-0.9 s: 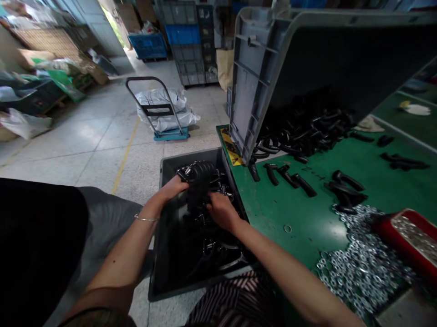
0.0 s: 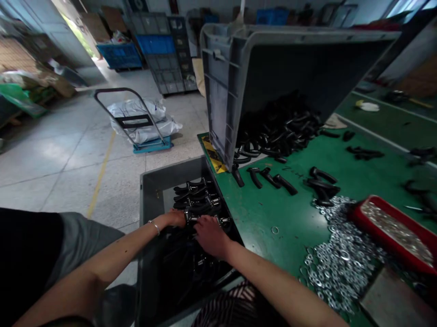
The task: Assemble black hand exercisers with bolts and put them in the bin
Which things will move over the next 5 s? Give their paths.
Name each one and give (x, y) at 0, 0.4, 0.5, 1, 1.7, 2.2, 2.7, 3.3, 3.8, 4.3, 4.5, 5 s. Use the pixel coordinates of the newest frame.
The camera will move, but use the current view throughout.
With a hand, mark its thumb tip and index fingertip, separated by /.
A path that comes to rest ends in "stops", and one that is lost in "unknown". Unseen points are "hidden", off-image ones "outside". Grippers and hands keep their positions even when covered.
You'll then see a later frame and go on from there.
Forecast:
bunch of black hand exercisers: (199, 218) (213, 228) hidden hidden hidden hidden hidden hidden hidden hidden hidden hidden
black plastic handle piece: (285, 184) (285, 184) (285, 184) (295, 182) (318, 199) stops
small metal ring: hidden hidden hidden hidden hidden hidden hidden hidden (426, 315) outside outside outside
right hand: (197, 238)/(197, 230) (271, 307)/(260, 305) (284, 314)/(270, 309) outside outside outside outside outside outside outside outside outside

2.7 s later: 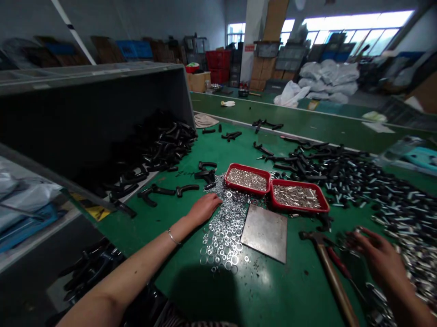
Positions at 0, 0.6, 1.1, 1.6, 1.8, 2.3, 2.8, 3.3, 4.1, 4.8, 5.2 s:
black exerciser handle: hidden hidden hidden hidden hidden hidden hidden (204, 186) (251, 216) (256, 267) (258, 229)
silver coil spring: (355, 238) (346, 239) (328, 219) (270, 235) (269, 234) (264, 233) (258, 234) (274, 235) (285, 236) (266, 244) (256, 206)
small metal ring: hidden hidden (251, 222) (266, 231) (267, 231) (261, 233) (256, 232) hidden hidden hidden hidden
left hand: (216, 204)/(219, 205) (223, 206)/(222, 204) (254, 224)/(255, 223) (271, 230)/(266, 227) (270, 231)/(265, 229) (261, 233)/(259, 231) (256, 235)/(258, 233) (216, 204)/(223, 202) (247, 216)/(249, 203) (267, 246)/(266, 249) (264, 212)/(262, 214)
right hand: (352, 230)/(349, 228) (342, 226)/(351, 238) (328, 217)/(328, 216) (277, 232)/(276, 232) (273, 230)/(272, 229) (268, 232)/(266, 227) (265, 233)/(263, 229) (278, 242)/(277, 234) (290, 236)/(288, 232) (282, 238)/(275, 238) (315, 220)/(311, 221)

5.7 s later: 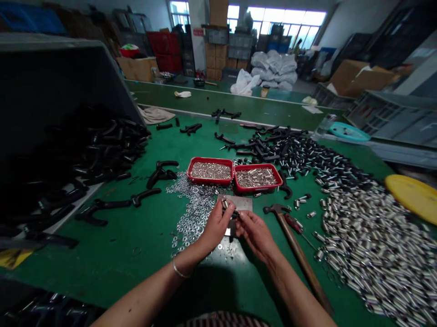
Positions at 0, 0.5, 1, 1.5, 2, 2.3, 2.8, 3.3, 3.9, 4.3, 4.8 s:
black exerciser handle: (231, 224) (232, 225) (232, 222) (229, 227) (230, 227) (230, 226) (229, 227) (232, 232) (235, 232) (237, 229) (231, 227)
silver coil spring: (225, 204) (226, 207) (223, 199) (224, 200) (224, 205) (228, 216) (226, 211) (229, 210) (233, 215) (231, 208) (239, 210)
bolt with black knob: hidden hidden (310, 199) (250, 219) (239, 222) (237, 226) (236, 225) (236, 221) (241, 221) (245, 221) hidden
left hand: (232, 205)/(234, 207) (236, 211)/(236, 213) (232, 199)/(232, 205) (234, 202)/(235, 209) (233, 209)/(233, 213) (234, 217)/(233, 220) (232, 214)/(231, 218) (234, 209)/(235, 209) (236, 212)/(236, 213) (238, 210)/(238, 213) (240, 215)/(237, 216)
right hand: (241, 214)/(237, 216) (237, 230)/(236, 224) (314, 199)/(311, 196) (260, 229)/(256, 222) (241, 226)/(238, 232) (239, 219)/(240, 240) (236, 223)/(231, 236) (239, 221)/(236, 230) (242, 218)/(237, 226) (248, 221)/(244, 220) (241, 231)/(241, 227)

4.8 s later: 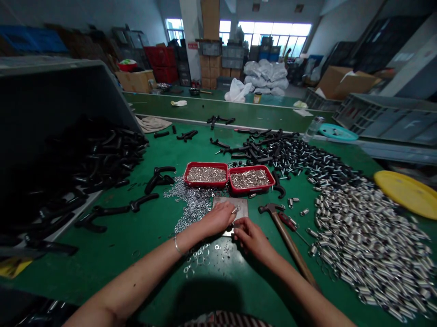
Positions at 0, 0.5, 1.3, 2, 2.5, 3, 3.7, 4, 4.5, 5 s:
wooden-handled claw hammer: (290, 244) (287, 243) (278, 250) (272, 231) (272, 239) stops
black exerciser handle: (227, 228) (222, 216) (226, 217) (226, 217) (234, 227) (257, 242) (254, 243) (242, 245) (238, 248) (235, 244)
black hooked exerciser handle: (280, 188) (280, 188) (280, 188) (280, 188) (280, 188) (281, 186) (263, 184) (220, 228) (228, 236) (231, 229)
silver coil spring: (234, 211) (236, 210) (236, 210) (235, 210) (249, 222) (246, 220) (243, 216) (241, 215) (237, 217) (245, 219)
left hand: (234, 215)/(232, 216) (244, 182)/(245, 184) (234, 199)/(233, 201) (233, 227)/(232, 200) (240, 234)/(238, 212) (281, 197)/(289, 195) (271, 188)/(265, 184) (225, 212)/(227, 216) (228, 214)/(228, 219) (231, 222)/(230, 217)
right hand: (235, 229)/(236, 226) (289, 242)/(285, 237) (272, 236)/(268, 239) (260, 230)/(257, 223) (253, 228)/(249, 216) (278, 240)/(269, 232) (268, 222)/(261, 222) (239, 218)/(238, 224) (236, 218)/(237, 223) (238, 221)/(236, 227)

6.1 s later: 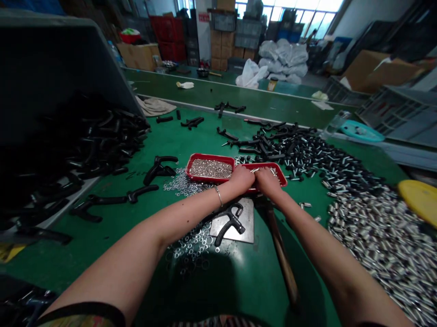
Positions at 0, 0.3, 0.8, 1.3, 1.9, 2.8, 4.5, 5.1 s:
wooden-handled claw hammer: (279, 247) (279, 247) (279, 247) (279, 247) (295, 258) (282, 249) (280, 265) (280, 265)
red-handled screwdriver: (301, 233) (301, 233) (301, 233) (301, 233) (301, 233) (301, 233) hidden (253, 202)
black hooked exerciser handle: (225, 212) (225, 212) (225, 212) (225, 212) (225, 212) (229, 213) (242, 226) (241, 226)
silver coil spring: (238, 213) (238, 213) (238, 213) (238, 213) (238, 213) (240, 215) (233, 209) (232, 207)
left hand: (249, 179)/(249, 180) (250, 178)/(249, 179) (221, 190)/(220, 190) (218, 202)/(223, 202) (229, 211)/(229, 214) (232, 226)/(231, 199) (232, 225)/(229, 213) (232, 227)/(229, 213)
right hand: (256, 178)/(254, 179) (256, 175)/(254, 174) (255, 205)/(253, 205) (244, 205)/(245, 208) (276, 230)/(281, 231) (268, 231)/(266, 234) unknown

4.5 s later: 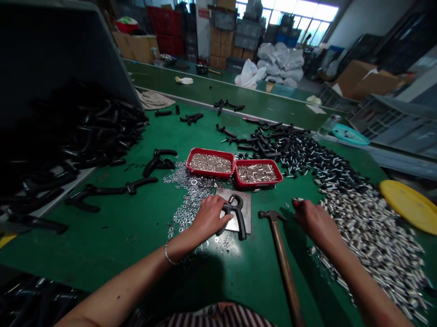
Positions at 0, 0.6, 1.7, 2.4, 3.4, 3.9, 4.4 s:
red-handled screwdriver: hidden (251, 193) (247, 193) (277, 187) hidden hidden hidden
left hand: (231, 215)/(228, 204) (230, 217)/(227, 204) (230, 218)/(227, 204) (230, 216)/(228, 203) (208, 164)/(209, 164) (229, 203)/(227, 206) (231, 209)/(230, 209)

